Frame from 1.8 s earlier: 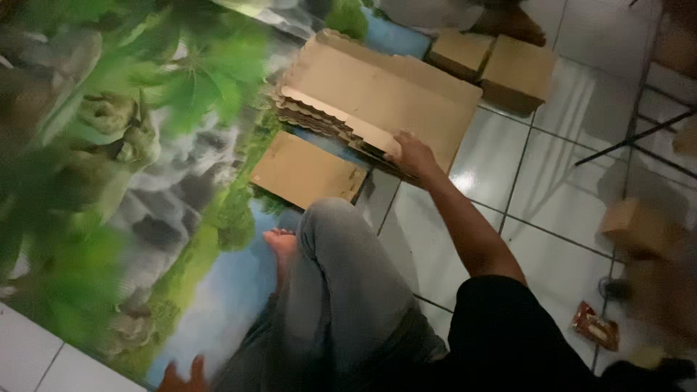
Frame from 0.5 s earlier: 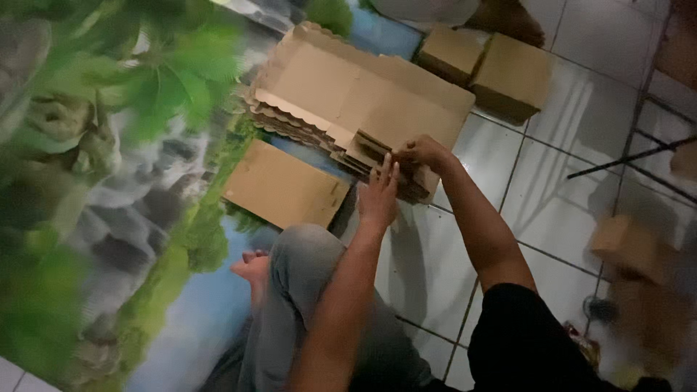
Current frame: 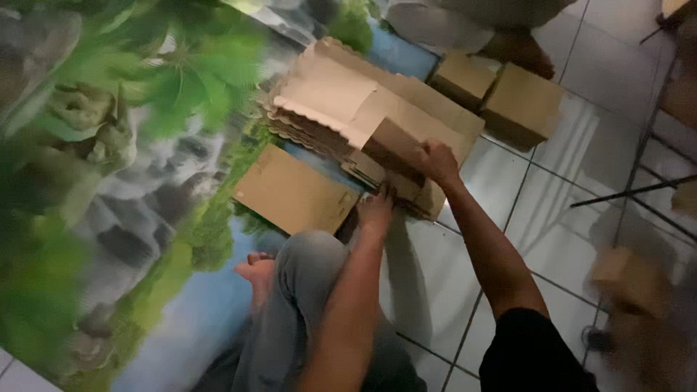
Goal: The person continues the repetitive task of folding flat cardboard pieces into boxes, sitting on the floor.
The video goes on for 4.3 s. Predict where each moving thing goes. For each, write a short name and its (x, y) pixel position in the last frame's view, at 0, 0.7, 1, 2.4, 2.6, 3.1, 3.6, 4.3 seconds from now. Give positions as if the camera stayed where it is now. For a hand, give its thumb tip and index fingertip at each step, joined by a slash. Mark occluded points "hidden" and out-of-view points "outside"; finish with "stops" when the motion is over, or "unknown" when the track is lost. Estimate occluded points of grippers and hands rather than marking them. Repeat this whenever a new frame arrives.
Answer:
flat cardboard box blank with scalloped edges: (357, 114) (242, 129) (127, 215) (76, 298) (71, 301) (69, 298) (73, 291) (79, 289)
left hand: (390, 211)/(390, 197) (305, 266)/(300, 259) (95, 360)/(98, 353) (131, 369)/(131, 361) (107, 375)/(91, 381) (166, 352)/(147, 327) (128, 354)/(102, 351) (111, 357)/(97, 356)
right hand: (417, 146)/(421, 152) (256, 163)/(254, 157) (133, 276)/(122, 255) (178, 300)/(183, 293) (172, 284)/(178, 276) (179, 289)/(170, 267) (156, 326)/(150, 302) (158, 355)/(139, 335)

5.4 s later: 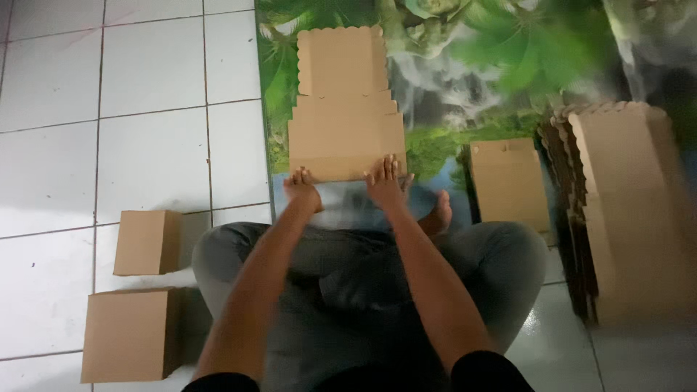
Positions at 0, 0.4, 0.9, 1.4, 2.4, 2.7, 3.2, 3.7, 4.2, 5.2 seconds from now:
flat cardboard box blank with scalloped edges: (345, 108) (348, 107) (344, 104) (340, 105) (310, 140) (311, 139) (326, 126) (368, 158) (338, 161) (355, 162)
left hand: (327, 209)/(306, 173) (324, 210)/(311, 171) (318, 205)/(303, 170) (373, 207)/(375, 176) (357, 203)/(355, 202) (284, 165)/(263, 178) (318, 153)/(304, 135) (338, 184)/(342, 167) (329, 179)/(316, 148) (338, 172)/(326, 149)
right hand: (366, 173)/(382, 159) (320, 187)/(318, 168) (373, 169)/(383, 152) (370, 169)/(380, 155) (360, 172)/(361, 145) (350, 173)/(361, 149) (357, 179)/(358, 153) (429, 132)/(419, 143) (388, 191)/(395, 195) (301, 131)/(303, 119)

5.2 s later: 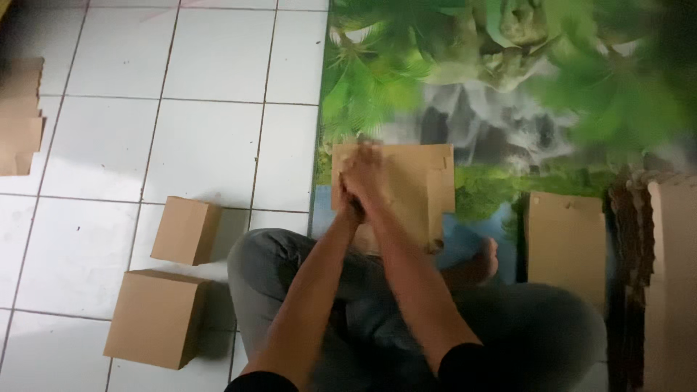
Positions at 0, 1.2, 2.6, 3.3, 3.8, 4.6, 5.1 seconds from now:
flat cardboard box blank with scalloped edges: (397, 194) (386, 195) (389, 190) (387, 189) (395, 186) (388, 152) (388, 152)
left hand: (377, 200)/(368, 173) (376, 201)/(354, 168) (330, 181)/(318, 168) (340, 189)/(321, 182) (357, 174)/(359, 159) (363, 150)/(340, 137) (395, 192)/(392, 167)
right hand: (349, 155)/(352, 141) (425, 163)/(411, 154) (444, 162)/(444, 152) (434, 215)/(433, 205) (452, 182)/(447, 172) (424, 163)/(442, 155) (420, 163)/(440, 151)

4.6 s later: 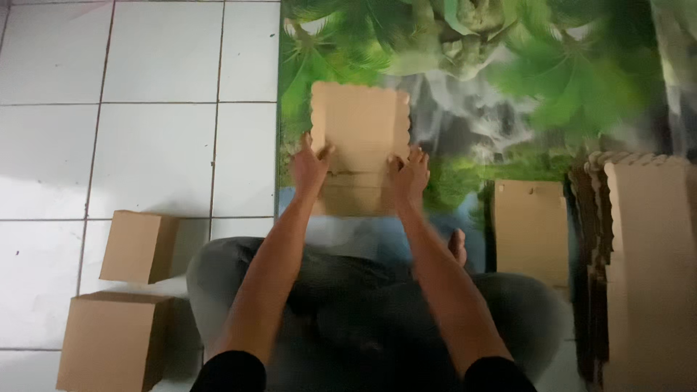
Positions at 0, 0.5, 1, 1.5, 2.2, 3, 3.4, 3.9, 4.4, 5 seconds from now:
flat cardboard box blank with scalloped edges: (358, 147) (359, 146) (365, 149) (367, 149) (365, 151) (367, 155) (363, 154) (365, 155) (343, 158) (357, 167)
left hand: (332, 146)/(308, 134) (369, 187)/(364, 161) (351, 194)/(339, 155) (348, 182)/(338, 154) (362, 192)/(357, 168) (328, 202)/(329, 166) (332, 208)/(329, 166) (324, 204)/(328, 168) (368, 212)/(352, 200) (314, 207)/(289, 196)
right hand: (395, 156)/(412, 146) (392, 156)/(411, 143) (361, 177)/(373, 153) (371, 180)/(377, 168) (387, 178)/(392, 163) (351, 185)/(359, 176) (379, 185)/(395, 171) (362, 186)/(368, 171) (388, 197)/(393, 189) (371, 217)/(375, 198)

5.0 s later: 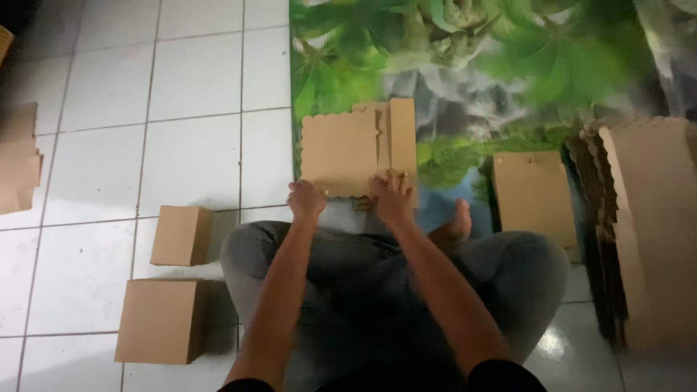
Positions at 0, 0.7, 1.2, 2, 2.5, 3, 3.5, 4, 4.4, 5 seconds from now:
flat cardboard box blank with scalloped edges: (357, 152) (369, 158) (378, 154) (376, 151) (369, 148) (366, 154) (328, 151) (317, 153) stops
left hand: (322, 190)/(299, 184) (349, 193)/(331, 183) (359, 212)/(342, 188) (364, 220)/(346, 194) (363, 225)/(341, 188) (322, 188)/(310, 186) (277, 164)/(260, 157) (360, 196)/(350, 172) (373, 194)/(375, 172) (375, 193)/(383, 177)
right hand: (374, 196)/(377, 180) (340, 184)/(346, 172) (313, 154)/(318, 136) (307, 160)/(315, 141) (347, 172)/(339, 178) (401, 173)/(422, 157) (399, 183)/(416, 158) (392, 192)/(395, 170) (394, 187)/(391, 177) (400, 182)/(408, 169)

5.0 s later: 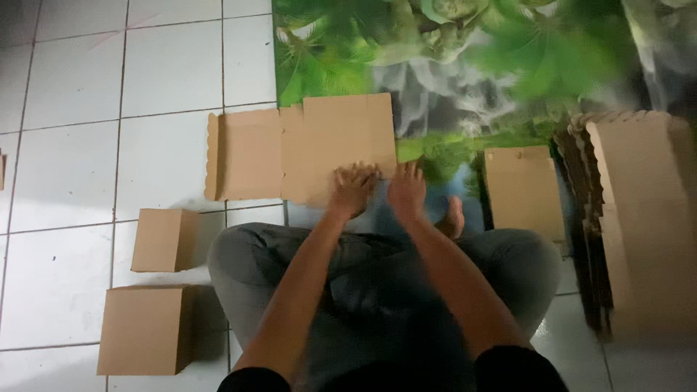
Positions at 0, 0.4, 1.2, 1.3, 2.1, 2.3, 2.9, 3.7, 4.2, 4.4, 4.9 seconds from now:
left hand: (369, 193)/(378, 175) (365, 189)/(372, 175) (363, 185)/(369, 161) (363, 182)/(366, 159) (366, 192)/(375, 167) (368, 188)/(375, 169) (357, 202)/(358, 182) (328, 169)/(300, 160) (324, 170)/(306, 167) stops
right hand: (395, 180)/(402, 167) (380, 202)/(382, 184) (376, 198)/(378, 169) (368, 197)/(372, 174) (380, 197)/(379, 184) (378, 195)/(391, 182) (386, 194)/(390, 173) (379, 191)/(390, 167) (358, 192)/(358, 168) (324, 205)/(319, 184) (371, 183)/(376, 167)

